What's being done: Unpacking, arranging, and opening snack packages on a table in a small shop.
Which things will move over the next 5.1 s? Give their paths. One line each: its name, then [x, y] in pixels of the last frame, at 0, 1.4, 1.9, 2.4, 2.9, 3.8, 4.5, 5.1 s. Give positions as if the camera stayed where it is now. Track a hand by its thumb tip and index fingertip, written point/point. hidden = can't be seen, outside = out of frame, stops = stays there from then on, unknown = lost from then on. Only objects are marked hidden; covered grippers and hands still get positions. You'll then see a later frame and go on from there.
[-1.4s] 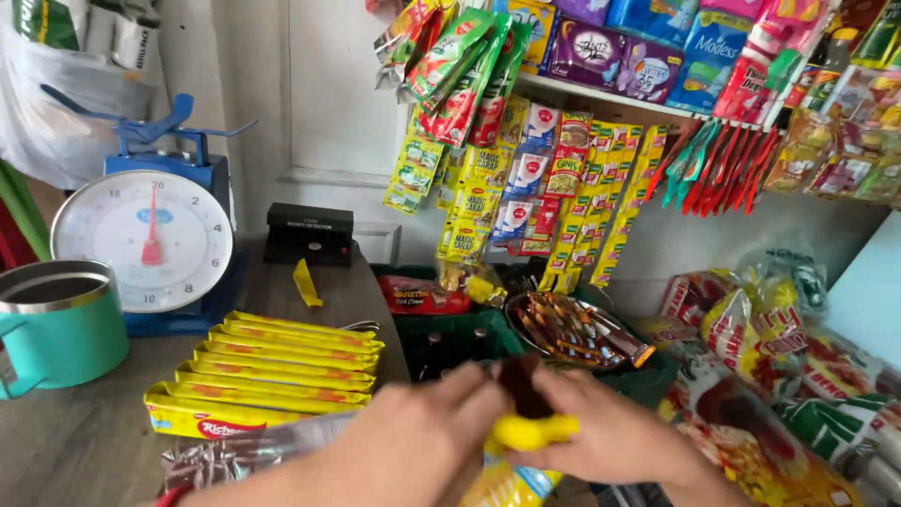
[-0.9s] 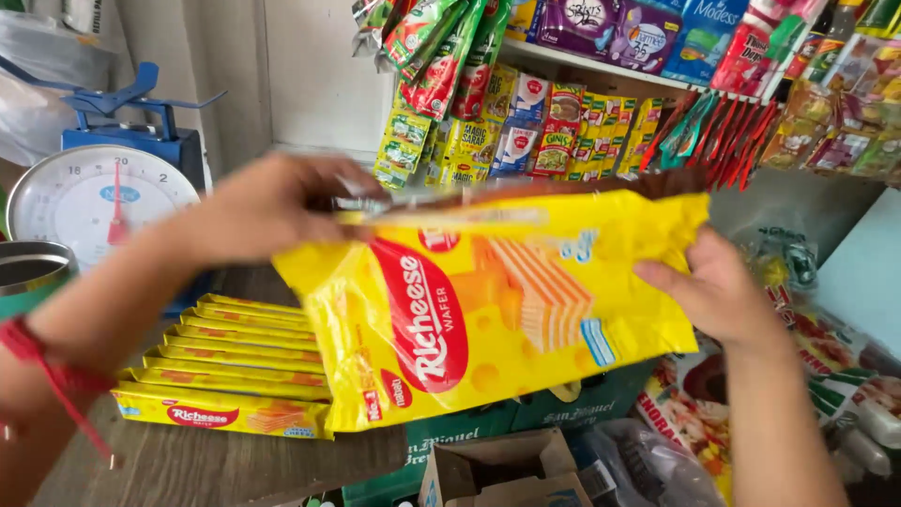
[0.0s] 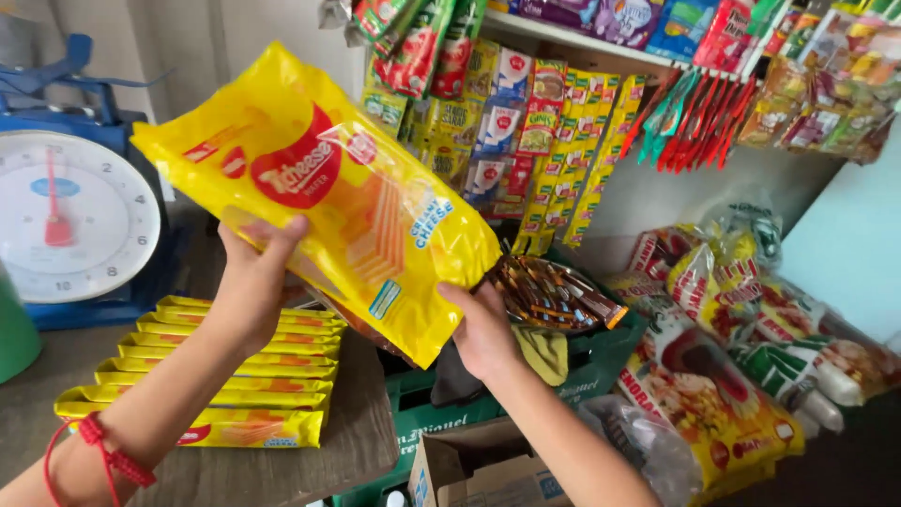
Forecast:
empty yellow Richeese bag with brown wrapper: [331, 197] [622, 283] stops
strip of linked yellow wafer packets: [232, 369] [232, 369] [239, 361] [206, 368] [194, 371] [247, 370] [297, 355] [289, 346]
metal hole punch: [325, 299] [325, 299] [325, 299] [321, 306] [307, 251] [274, 266] stops
yellow Richeese wafer packet: [204, 427] [204, 427] [223, 416] [150, 427] [143, 426] [184, 418] outside outside
left hand: [311, 211]/[263, 202] [223, 489]/[246, 359] [239, 435]/[248, 367] [172, 380]/[186, 373] [241, 395]/[249, 355] [216, 478]/[219, 407] [36, 359]/[53, 349] [160, 405]/[152, 371]
right hand: [434, 282]/[438, 260] [674, 318]/[691, 347] [451, 278]/[451, 254] [337, 323]/[315, 304] [323, 271]/[331, 266] [328, 330]/[326, 322] [183, 382]/[198, 322] [177, 414]/[185, 395]

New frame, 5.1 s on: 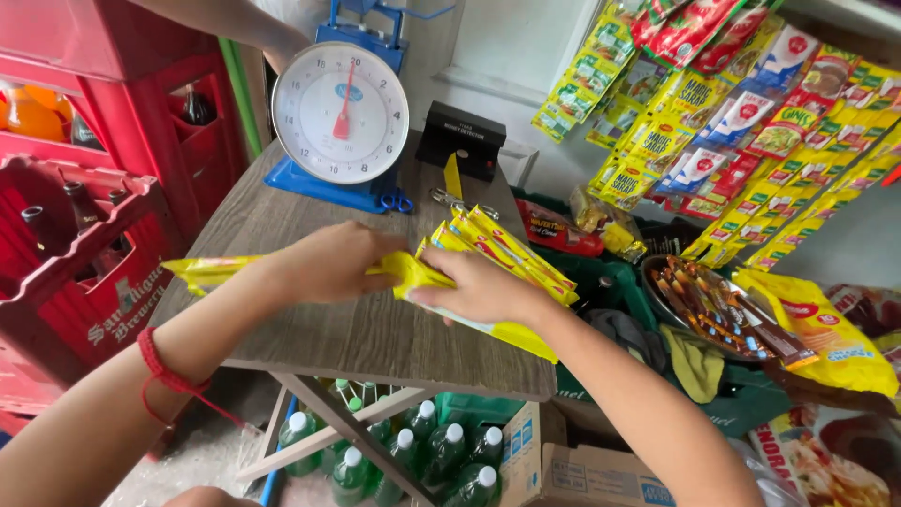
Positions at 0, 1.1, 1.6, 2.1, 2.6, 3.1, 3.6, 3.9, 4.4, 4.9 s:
strip of linked yellow wafer packets: [493, 275] [501, 286] [505, 285] [524, 282] [496, 275] [495, 284] [471, 260] [443, 224] [429, 172] [427, 173]
yellow Richeese wafer packet: [260, 272] [282, 272] [307, 288] [304, 270] [334, 210] [355, 216] stops
yellow Richeese wafer packet: [486, 321] [475, 350] [492, 356] [496, 334] [451, 342] [408, 349] [382, 226] [283, 176] [273, 180] [259, 204]
left hand: [402, 286]/[400, 259] [425, 311]/[414, 313] [417, 331]/[407, 315] [401, 279]/[389, 275] [431, 226]/[438, 224] [454, 346]/[471, 318] [392, 238]/[389, 228] [362, 202]/[354, 199] [346, 167]/[320, 185] [335, 181]/[328, 188]
right hand: [419, 296]/[417, 285] [429, 308]/[434, 319] [410, 337]/[435, 332] [428, 284]/[427, 291] [351, 322]/[326, 301] [540, 391]/[506, 353] [408, 223]/[409, 225] [368, 192]/[381, 212] [339, 180]/[361, 197] [343, 186]/[378, 203]

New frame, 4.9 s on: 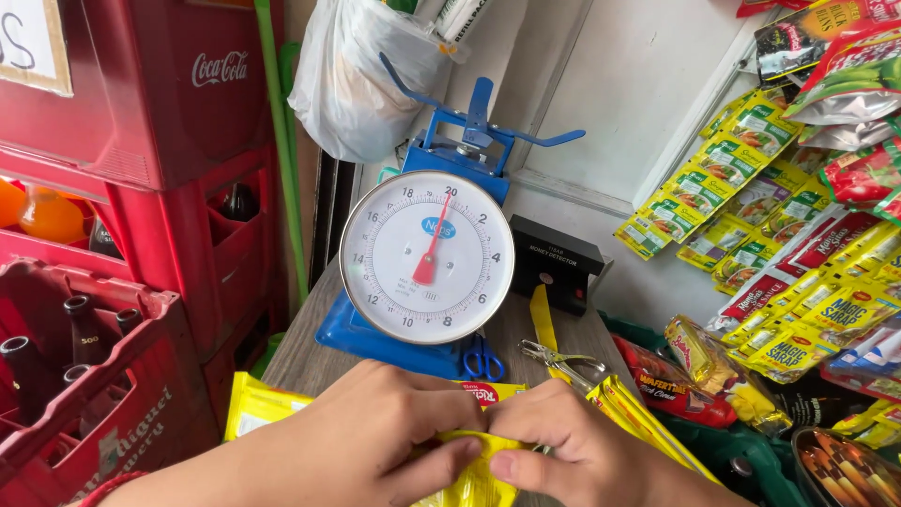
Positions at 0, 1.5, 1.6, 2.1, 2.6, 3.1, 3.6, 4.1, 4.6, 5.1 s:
strip of linked yellow wafer packets: [619, 430] [516, 418] [507, 417] [517, 440] [639, 434] [685, 500] outside outside outside outside
yellow Richeese wafer packet: [331, 430] [256, 286] [249, 287] [423, 326] [431, 347] [439, 367] stops
yellow Richeese wafer packet: hidden [457, 370] [453, 375] [469, 351] [403, 428] [396, 456] outside outside outside outside
left hand: [476, 447]/[459, 451] [355, 339]/[370, 307] [337, 332]/[348, 300] [396, 336]/[385, 336] [468, 411]/[478, 373] [400, 488]/[447, 423] outside/[397, 475] outside outside outside
right hand: [491, 459]/[528, 463] [383, 338]/[394, 348] [386, 335]/[402, 344] [439, 298]/[433, 311] [356, 445]/[358, 435] [467, 500]/[480, 381] outside/[485, 474] outside outside [622, 475]/[643, 401]

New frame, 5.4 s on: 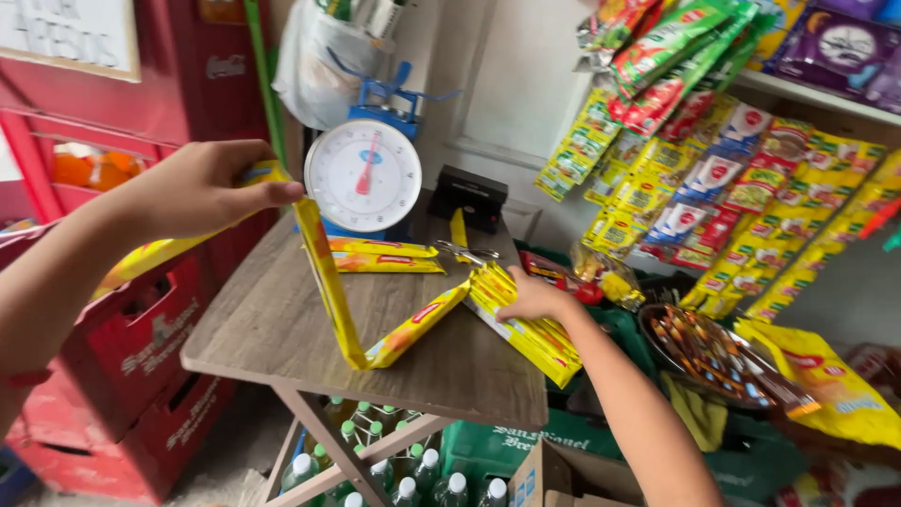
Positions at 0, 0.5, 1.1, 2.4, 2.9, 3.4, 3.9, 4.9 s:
strip of linked yellow wafer packets: [521, 321] [611, 284] [558, 322] [542, 328] [553, 331] [559, 332] [556, 327] [564, 340]
yellow Richeese wafer packet: [176, 239] [294, 223] [261, 297] [325, 293] [339, 307] [334, 311] [318, 296] [349, 244]
yellow Richeese wafer packet: [327, 282] [422, 241] [424, 314] [462, 318] [464, 328] [473, 330] [468, 315] [459, 350]
yellow Richeese wafer packet: [418, 324] [573, 251] [533, 317] [571, 330] [571, 330] [571, 330] [571, 330] hidden
left hand: [305, 195]/[269, 206] [314, 258]/[301, 221] [361, 319]/[342, 284] [406, 289]/[405, 296] [419, 299]/[416, 312] [418, 321]/[411, 312] [410, 303]/[415, 293] [447, 250]/[437, 248]
right hand: [496, 321]/[508, 271] [605, 287]/[662, 279] [599, 313]/[649, 304] [420, 295]/[417, 307] [417, 307]/[429, 325] [420, 323]/[413, 316] [413, 304]/[420, 306] [506, 348]/[499, 329]

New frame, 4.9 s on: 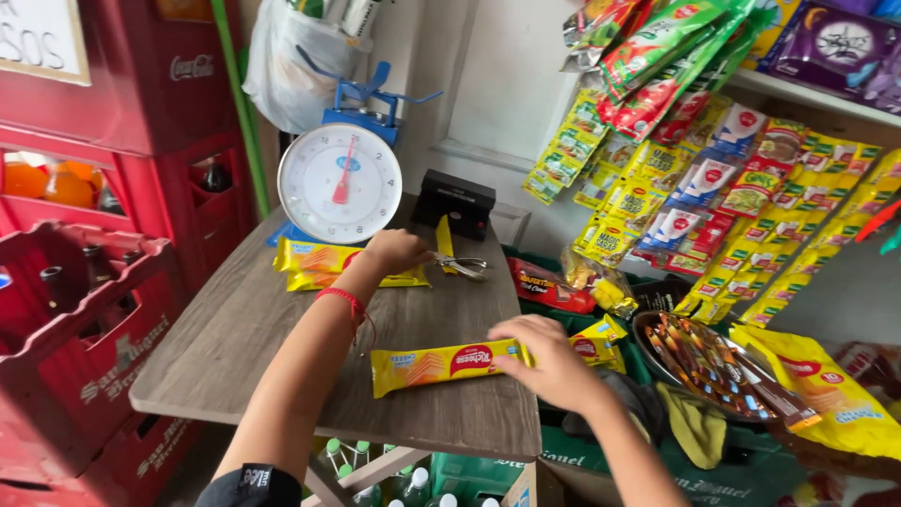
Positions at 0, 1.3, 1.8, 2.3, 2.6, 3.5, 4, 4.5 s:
strip of linked yellow wafer packets: [556, 352] [575, 353] [577, 351] [578, 353] [578, 351] [540, 356] [546, 351] [571, 344]
yellow Richeese wafer packet: [331, 258] [373, 260] stops
yellow Richeese wafer packet: [448, 365] [418, 344] [417, 334] [419, 338] [421, 347] [337, 242] [358, 248] [358, 248]
yellow Richeese wafer packet: hidden [531, 364] [530, 356] [526, 359] [530, 355] [474, 358] [483, 357] [473, 315]
left hand: [436, 257]/[425, 255] [501, 349]/[500, 346] [498, 337]/[502, 336] [506, 338]/[503, 343] [498, 362]/[491, 349] [431, 250]/[414, 242] [519, 370]/[520, 345] [526, 354]/[539, 342]
right hand: [496, 362]/[489, 342] [499, 355]/[495, 359] [499, 342]/[500, 354] [508, 340]/[499, 346] [502, 363]/[497, 350] [388, 357]/[404, 351] [401, 393]/[407, 364] [537, 351]/[532, 338]

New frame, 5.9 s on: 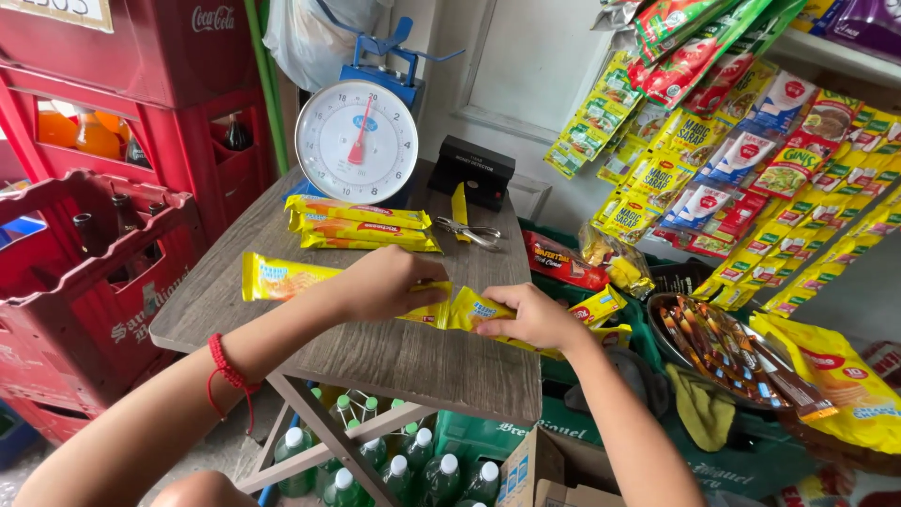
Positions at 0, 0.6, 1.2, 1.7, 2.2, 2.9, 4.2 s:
strip of linked yellow wafer packets: [549, 317] [547, 314] [550, 331] [528, 312] [519, 316] [527, 317] [522, 335]
yellow Richeese wafer packet: [345, 287] [330, 197] [369, 200] stops
yellow Richeese wafer packet: [500, 318] [499, 312] [406, 345] [350, 272] [360, 290] [355, 293] [349, 247]
left hand: [442, 290]/[446, 283] [424, 203]/[422, 202] [501, 347]/[496, 333] [432, 305]/[446, 285] [446, 290]/[444, 298] [447, 281]/[438, 296] [480, 264]/[473, 260]
right hand: [475, 331]/[478, 316] [490, 322]/[477, 301] [380, 350]/[379, 324] [449, 312]/[450, 294] [447, 306]/[457, 320] [454, 290]/[465, 318] [362, 351]/[364, 310]

